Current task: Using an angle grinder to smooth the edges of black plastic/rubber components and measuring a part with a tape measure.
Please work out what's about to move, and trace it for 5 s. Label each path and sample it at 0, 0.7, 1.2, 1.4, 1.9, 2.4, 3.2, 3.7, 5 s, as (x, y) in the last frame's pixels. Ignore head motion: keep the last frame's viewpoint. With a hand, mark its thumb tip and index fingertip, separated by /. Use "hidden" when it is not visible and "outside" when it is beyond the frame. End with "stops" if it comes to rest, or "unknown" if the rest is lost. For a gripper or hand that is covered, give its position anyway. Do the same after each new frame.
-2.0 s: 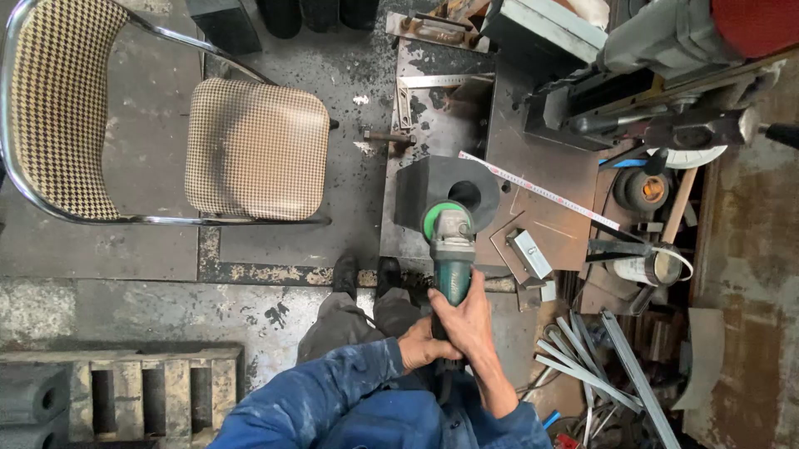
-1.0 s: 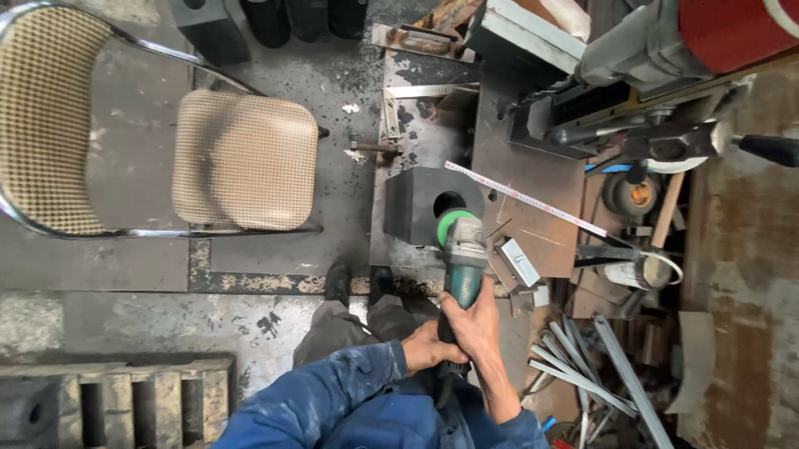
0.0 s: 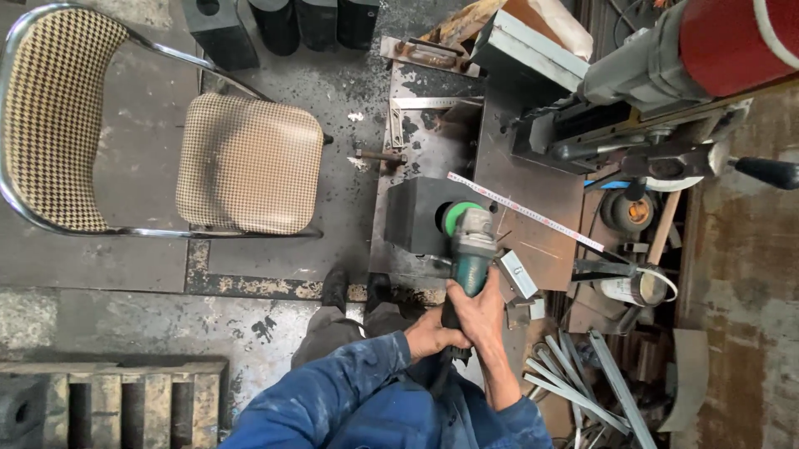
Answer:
teal angle grinder with green disc: (471, 263) (465, 254) (458, 252) (461, 254) (460, 251) (455, 248) (448, 270) (459, 279) (453, 267)
left hand: (463, 342)/(473, 322) (463, 335)/(471, 310) (459, 332)/(467, 308) (459, 334)/(467, 307) (459, 330)/(467, 305) (457, 325)/(466, 305) (453, 352)/(464, 326) (461, 363)/(468, 348) (450, 347)/(462, 322)
right hand: (451, 283)/(478, 269) (447, 276)/(469, 264) (440, 273)/(466, 253) (441, 275)/(464, 258) (441, 272)/(465, 256) (438, 268)/(464, 251) (432, 294)/(460, 269) (443, 302)/(466, 282) (435, 287)/(460, 268)

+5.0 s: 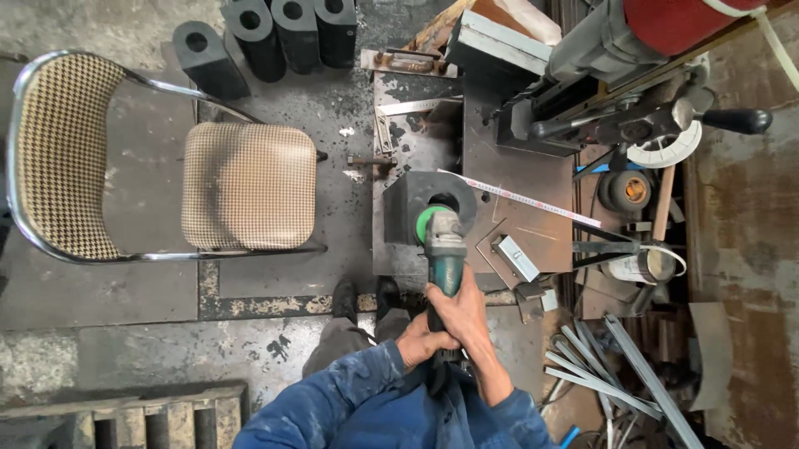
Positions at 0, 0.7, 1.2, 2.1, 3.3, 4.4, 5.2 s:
teal angle grinder with green disc: (446, 264) (454, 274) (462, 280) (444, 277) (450, 279) (441, 270) (442, 264)
left hand: (453, 343)/(462, 318) (457, 352)/(467, 328) (464, 359)/(473, 339) (451, 360)/(461, 339) (456, 359)/(465, 337) (451, 349)/(458, 315) (450, 341)/(457, 317)
right hand: (430, 286)/(453, 265) (437, 294)/(460, 279) (444, 299)/(469, 285) (426, 298)/(451, 282) (432, 298)/(456, 285) (425, 292)/(450, 270) (426, 284)/(449, 265)

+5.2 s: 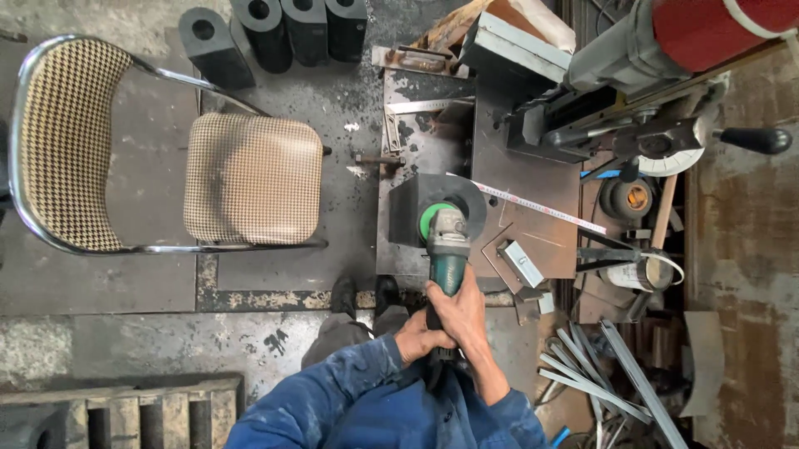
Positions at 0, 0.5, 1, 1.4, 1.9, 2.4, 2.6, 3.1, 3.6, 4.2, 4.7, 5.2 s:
teal angle grinder with green disc: (447, 264) (447, 264) (451, 267) (477, 284) (471, 283) (471, 264) (471, 269) (475, 276) (478, 287) (480, 255) (484, 279) (481, 283)
left hand: (451, 342)/(458, 319) (452, 342)/(459, 319) (453, 344)/(462, 322) (467, 359)/(477, 340) (466, 363)/(478, 340) (469, 342)/(478, 325) (470, 350)/(478, 330) (475, 356)/(483, 335) (478, 369)/(486, 350) (483, 329)/(489, 312) (489, 358)/(497, 345) (486, 365)/(493, 352)
right hand: (430, 284)/(454, 266) (431, 283)/(452, 267) (434, 285)/(456, 271) (459, 297)/(482, 290) (453, 302)/(476, 293) (454, 282)/(476, 267) (455, 289)/(475, 277) (459, 294)/(478, 280) (462, 305)/(483, 291) (466, 272)/(483, 259) (470, 298)/(490, 285) (467, 304)/(486, 288)

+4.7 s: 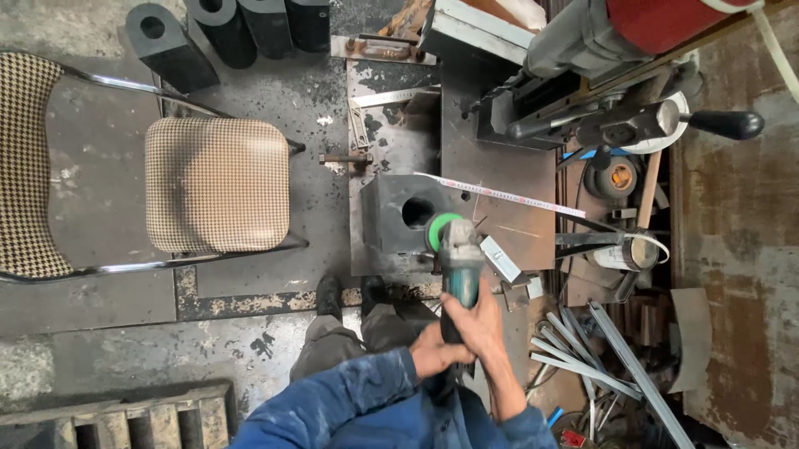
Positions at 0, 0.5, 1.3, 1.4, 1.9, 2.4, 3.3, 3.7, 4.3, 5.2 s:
teal angle grinder with green disc: (461, 276) (457, 280) (457, 280) (457, 292) (448, 246) (455, 289) (462, 286) (422, 267) (427, 267) (433, 269)
left hand: (470, 357)/(478, 342) (467, 364)/(474, 349) (472, 364)/(479, 349) (469, 376)/(476, 351) (460, 325)/(468, 306) (461, 373)/(468, 350) (466, 367)/(475, 351) (439, 350)/(445, 325) (438, 352)/(447, 335) (438, 352)/(447, 328)
right hand: (446, 297)/(467, 281) (442, 304)/(463, 285) (444, 304)/(464, 285) (442, 315)/(465, 291) (434, 267)/(455, 250) (439, 311)/(458, 296) (446, 306)/(466, 295) (409, 292)/(428, 267) (411, 290)/(434, 269) (416, 290)/(439, 272)

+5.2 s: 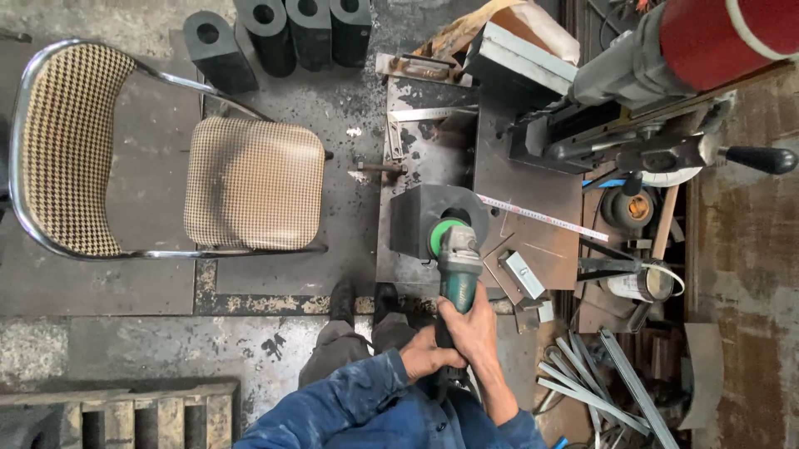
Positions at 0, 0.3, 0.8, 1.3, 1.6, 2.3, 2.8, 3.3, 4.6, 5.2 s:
teal angle grinder with green disc: (458, 281) (461, 280) (450, 270) (460, 260) (448, 261) (449, 254) (474, 279) (453, 282) (444, 265) (463, 287)
left hand: (461, 362)/(469, 339) (462, 361)/(469, 343) (453, 350)/(462, 330) (460, 336)/(469, 318) (454, 340)/(461, 325) (458, 331)/(463, 311) (470, 357)/(474, 337) (461, 365)/(469, 344) (453, 344)/(460, 318) (460, 369)/(468, 345)
right hand: (442, 300)/(463, 283) (445, 298)/(465, 283) (435, 290)/(455, 274) (444, 278)/(464, 265) (433, 281)/(450, 267) (436, 274)/(455, 257) (457, 297)/(480, 283) (438, 303)/(461, 283) (430, 287)/(452, 264) (446, 307)/(467, 291)

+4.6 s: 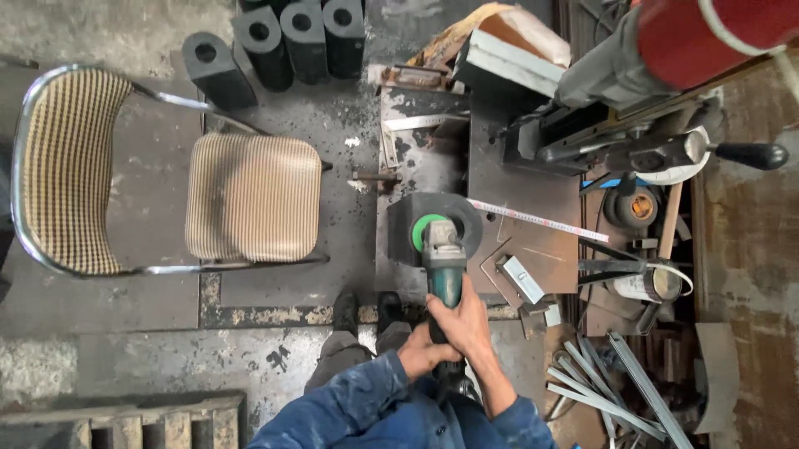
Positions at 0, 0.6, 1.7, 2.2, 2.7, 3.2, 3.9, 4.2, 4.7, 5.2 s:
teal angle grinder with green disc: (444, 276) (464, 297) (448, 274) (455, 290) (446, 276) (453, 286) (451, 264) (453, 294) (443, 286) (457, 292)
left hand: (456, 355)/(463, 329) (463, 380)/(472, 355) (457, 353)/(464, 324) (460, 374)/(469, 357) (456, 355)/(463, 332) (459, 367)/(468, 347) (459, 342)/(467, 326) (459, 377)/(468, 349) (452, 370)/(462, 352) (460, 375)/(471, 357)
right hand: (431, 298)/(452, 275) (447, 318)/(469, 301) (434, 295)/(456, 272) (441, 311)/(461, 293) (435, 299)/(455, 276) (440, 307)/(461, 290) (438, 286)/(458, 270) (439, 317)/(461, 297) (432, 311)/(453, 292) (443, 314)/(464, 297)

